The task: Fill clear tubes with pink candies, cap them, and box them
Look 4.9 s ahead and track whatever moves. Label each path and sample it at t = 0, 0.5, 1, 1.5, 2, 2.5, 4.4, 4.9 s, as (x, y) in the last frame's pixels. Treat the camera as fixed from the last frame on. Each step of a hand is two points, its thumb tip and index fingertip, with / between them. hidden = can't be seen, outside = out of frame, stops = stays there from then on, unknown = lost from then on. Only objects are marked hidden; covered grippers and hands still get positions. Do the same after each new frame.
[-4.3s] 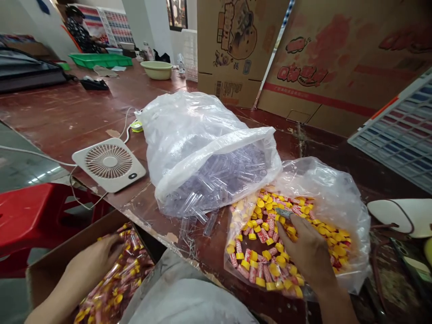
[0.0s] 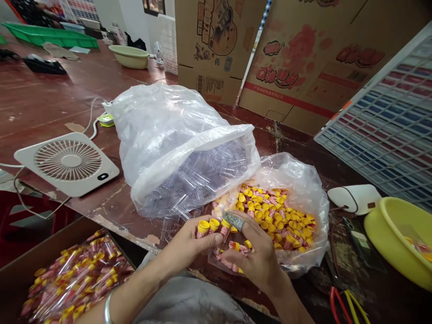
pink candy with yellow cap: (203, 229) (142, 271) hidden hidden hidden hidden hidden hidden
pink candy with yellow cap: (214, 225) (155, 265) hidden hidden hidden hidden hidden hidden
pink candy with yellow cap: (225, 228) (164, 270) hidden hidden hidden hidden hidden hidden
pink candy with yellow cap: hidden hidden hidden (245, 226) (226, 228) (203, 189) hidden hidden
left hand: (228, 236)/(226, 234) (159, 281)/(164, 266) (130, 241)/(136, 238) (191, 195)/(192, 190) (230, 242)/(228, 231) (194, 190)/(203, 191) unknown
right hand: (220, 245)/(225, 220) (217, 248)/(224, 228) (237, 225)/(237, 225) (254, 231)/(255, 222) (215, 253)/(228, 219) (255, 215)/(258, 213) (248, 221)/(251, 224) (249, 219)/(248, 216)

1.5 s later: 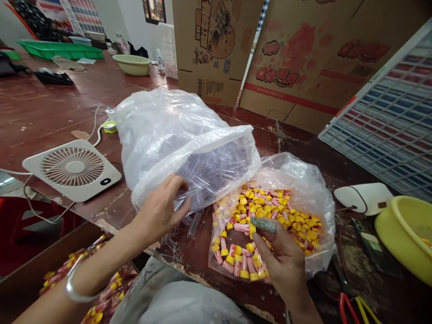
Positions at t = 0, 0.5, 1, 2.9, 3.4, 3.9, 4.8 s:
pink candy with yellow cap: (246, 229) (225, 233) (203, 192) hidden hidden hidden hidden
pink candy with yellow cap: hidden hidden hidden hidden (247, 224) outside hidden
left hand: (190, 198)/(191, 193) (228, 247)/(227, 236) (193, 193)/(203, 194) unknown
right hand: (255, 235)/(255, 226) (214, 258)/(227, 223) (256, 218)/(259, 217) (250, 225)/(253, 228) (250, 222)/(250, 220) outside (242, 248)/(241, 242)

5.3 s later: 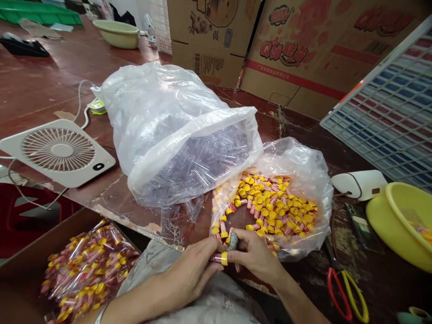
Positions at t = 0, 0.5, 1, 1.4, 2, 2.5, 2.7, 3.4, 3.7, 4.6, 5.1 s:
pink candy with yellow cap: (220, 258) (196, 218) (208, 244) (209, 257) hidden hidden hidden hidden hidden hidden hidden
pink candy with yellow cap: hidden hidden (230, 244) (219, 251) hidden hidden hidden hidden hidden hidden hidden
pink candy with yellow cap: hidden hidden hidden hidden hidden hidden (241, 227) (209, 262) (203, 258) (186, 249) (190, 265)
clear plastic tube: hidden hidden hidden hidden hidden hidden (173, 237) (202, 264) hidden hidden hidden
pink candy with yellow cap: hidden hidden hidden hidden hidden hidden hidden hidden hidden (229, 240) (209, 255)
left hand: (218, 262)/(224, 261) (191, 208)/(198, 207) (211, 247)/(222, 238) (210, 253)/(223, 248) (91, 265)/(84, 275) (164, 228)/(160, 226) (178, 241)/(175, 233) (213, 269)/(216, 263) (200, 219)/(198, 217) (202, 247)/(207, 239) (205, 259)/(214, 255)
right hand: (221, 256)/(229, 252) (228, 234)/(226, 235) (234, 242)/(238, 244) (217, 247)/(228, 252) (239, 228)/(246, 231) (252, 232)/(251, 234) (244, 231)/(247, 236) (217, 258)/(228, 262) (239, 226)/(246, 234) (231, 238)/(232, 241) (214, 252)/(225, 254)

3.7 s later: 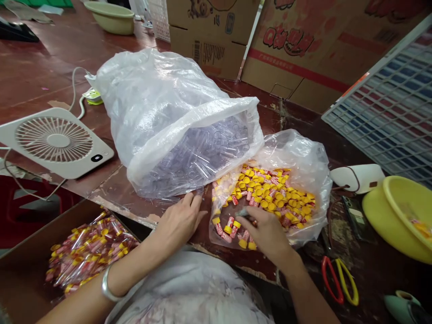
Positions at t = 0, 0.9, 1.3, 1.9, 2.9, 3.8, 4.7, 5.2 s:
pink candy with yellow cap: (204, 247) (187, 238) (191, 253) hidden hidden hidden hidden hidden
pink candy with yellow cap: hidden (230, 230) (210, 244) hidden hidden hidden hidden hidden
pink candy with yellow cap: hidden hidden hidden hidden (221, 216) (190, 182) (197, 221) (184, 235)
clear plastic tube: hidden hidden hidden hidden (203, 228) hidden (191, 226) (179, 239)
pink candy with yellow cap: hidden hidden hidden hidden hidden hidden (220, 213) (198, 230)
left hand: (200, 211)/(198, 208) (202, 237)/(207, 229) (206, 247)/(215, 244) (116, 242)/(117, 246) (207, 238)/(208, 225) (190, 185)/(193, 176) (214, 226)/(213, 222) (200, 248)/(193, 246)
right hand: (239, 217)/(246, 225) (231, 228)/(232, 231) (215, 241)/(225, 243) (218, 225)/(221, 223) (226, 219)/(227, 209) (258, 210)/(263, 208) (223, 222)/(224, 215) (204, 249)/(211, 215)

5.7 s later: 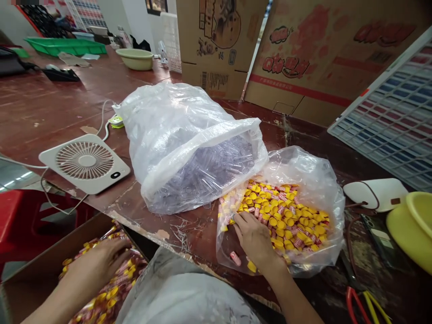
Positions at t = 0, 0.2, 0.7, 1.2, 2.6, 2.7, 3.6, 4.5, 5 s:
pink candy with yellow cap: hidden hidden (256, 221) (234, 246) (208, 183) (203, 180) hidden (226, 243) hidden
pink candy with yellow cap: hidden hidden hidden hidden hidden hidden (260, 214) (242, 248) hidden
right hand: (238, 223)/(235, 225) (241, 221)/(237, 225) (264, 224)/(263, 228) (240, 241)/(250, 250) (255, 218)/(255, 220) (256, 218)/(256, 221) (268, 217)/(264, 215) (247, 244)/(251, 244) (252, 232)/(255, 234)

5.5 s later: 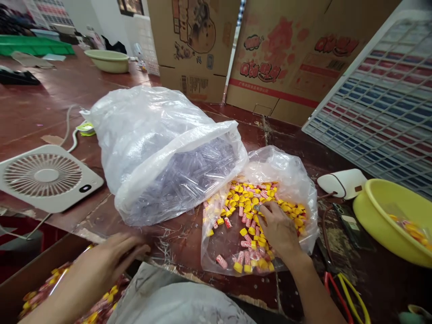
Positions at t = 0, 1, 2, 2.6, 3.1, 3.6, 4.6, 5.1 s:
pink candy with yellow cap: hidden (224, 242) (221, 181) (217, 240) (196, 270) hidden hidden hidden
pink candy with yellow cap: hidden hidden hidden (241, 235) (210, 262) hidden hidden hidden
pink candy with yellow cap: hidden hidden hidden hidden hidden hidden (221, 247) (201, 259)
clear plastic tube: hidden hidden hidden hidden hidden hidden (208, 244) (193, 258)
left hand: (151, 239)/(157, 236) (223, 246)/(230, 239) (213, 179)/(215, 180) (225, 241)/(237, 230) (201, 260)/(223, 254) unknown
right hand: (260, 214)/(258, 212) (227, 241)/(230, 234) (268, 223)/(266, 220) (245, 232)/(244, 229) (233, 245)/(239, 247) (267, 220)/(267, 217) (226, 243)/(231, 243) (237, 237)/(240, 237)

